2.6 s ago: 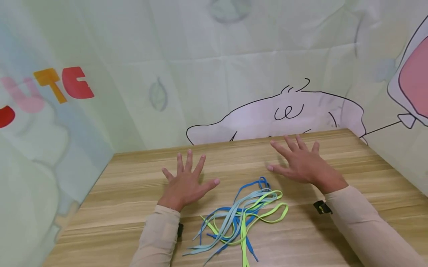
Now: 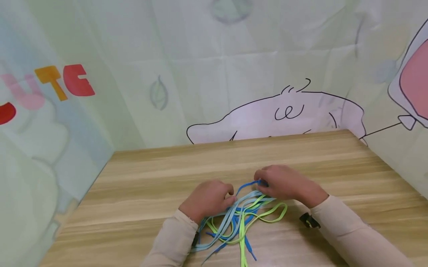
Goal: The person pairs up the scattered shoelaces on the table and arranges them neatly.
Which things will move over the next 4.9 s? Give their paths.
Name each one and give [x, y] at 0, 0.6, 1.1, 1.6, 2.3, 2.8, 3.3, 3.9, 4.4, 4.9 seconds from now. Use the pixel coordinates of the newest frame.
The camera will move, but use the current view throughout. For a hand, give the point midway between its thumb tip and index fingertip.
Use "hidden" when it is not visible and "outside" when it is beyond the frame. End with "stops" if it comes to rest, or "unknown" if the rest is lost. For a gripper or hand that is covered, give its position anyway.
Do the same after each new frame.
dark blue shoelace: [245, 185] [250, 194] [251, 194] [250, 181] [251, 170] [250, 165] [248, 159] [246, 156] [245, 153] [243, 148]
left hand: [225, 196] [227, 204] [229, 207] [229, 200] [239, 197] [232, 180] [223, 168] [209, 158] [202, 155] [196, 153]
right hand: [247, 185] [249, 190] [253, 193] [247, 181] [246, 168] [253, 161] [258, 152] [260, 149] [265, 145] [272, 139]

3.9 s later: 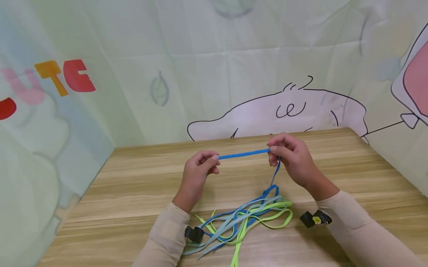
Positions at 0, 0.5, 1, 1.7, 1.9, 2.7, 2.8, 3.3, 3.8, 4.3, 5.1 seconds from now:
dark blue shoelace: [247, 154] [246, 150] [244, 146] [239, 144] [239, 144] [240, 139] [240, 139] [240, 138] [240, 138] [241, 143] [243, 160]
left hand: [210, 155] [203, 153] [197, 150] [178, 146] [176, 147] [165, 145] [164, 145] [161, 146] [159, 147] [159, 149] [169, 152]
right hand: [262, 147] [267, 143] [274, 137] [271, 137] [273, 136] [290, 130] [291, 129] [296, 128] [301, 128] [304, 131] [291, 135]

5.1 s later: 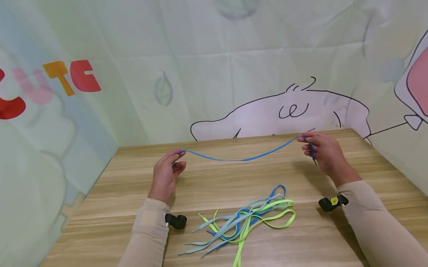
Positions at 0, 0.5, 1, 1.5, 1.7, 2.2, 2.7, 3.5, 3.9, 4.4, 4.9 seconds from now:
left hand: [173, 151] [173, 152] [167, 152] [167, 152] [169, 153] [189, 163] [211, 181] [229, 211] [229, 217] [225, 216] [228, 219]
right hand: [294, 136] [291, 137] [292, 140] [296, 142] [297, 142] [289, 148] [272, 166] [254, 192] [255, 199] [259, 205] [263, 197]

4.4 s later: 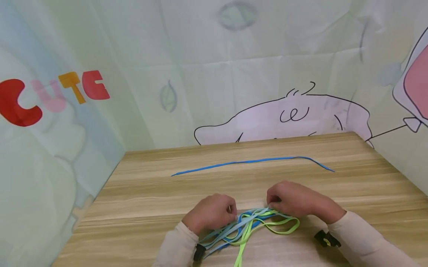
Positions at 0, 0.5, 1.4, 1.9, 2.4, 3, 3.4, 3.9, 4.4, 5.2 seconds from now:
dark blue shoelace: [257, 221] [257, 221] [277, 203] [267, 180] [265, 169] [266, 160] [260, 161] [257, 156] [258, 154] [261, 157]
left hand: [227, 217] [230, 220] [232, 212] [244, 185] [252, 182] [232, 176] [216, 174] [201, 168] [199, 167] [191, 170]
right hand: [260, 206] [264, 199] [275, 194] [261, 177] [258, 166] [265, 156] [269, 155] [277, 148] [287, 143] [302, 142]

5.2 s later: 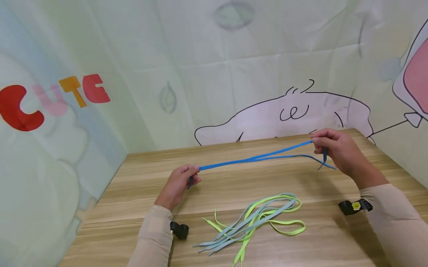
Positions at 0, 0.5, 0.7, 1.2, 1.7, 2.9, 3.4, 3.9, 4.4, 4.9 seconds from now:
dark blue shoelace: [261, 156] [260, 156] [260, 157] [260, 161] [259, 164] [258, 172] stops
left hand: [191, 170] [189, 169] [188, 169] [186, 170] [185, 169] [181, 173] [180, 173] [177, 170] [176, 168] [186, 170]
right hand: [301, 140] [306, 141] [307, 143] [307, 149] [305, 151] [308, 158] [308, 159] [307, 160] [303, 159] [297, 159]

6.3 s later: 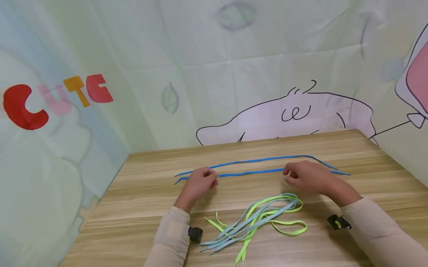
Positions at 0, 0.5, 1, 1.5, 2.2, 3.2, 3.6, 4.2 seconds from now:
left hand: [210, 175] [215, 177] [220, 179] [225, 184] [229, 185] [236, 193] [240, 196] [254, 207]
right hand: [275, 177] [268, 183] [266, 190] [266, 198] [269, 195] [269, 204] [267, 198] [265, 198]

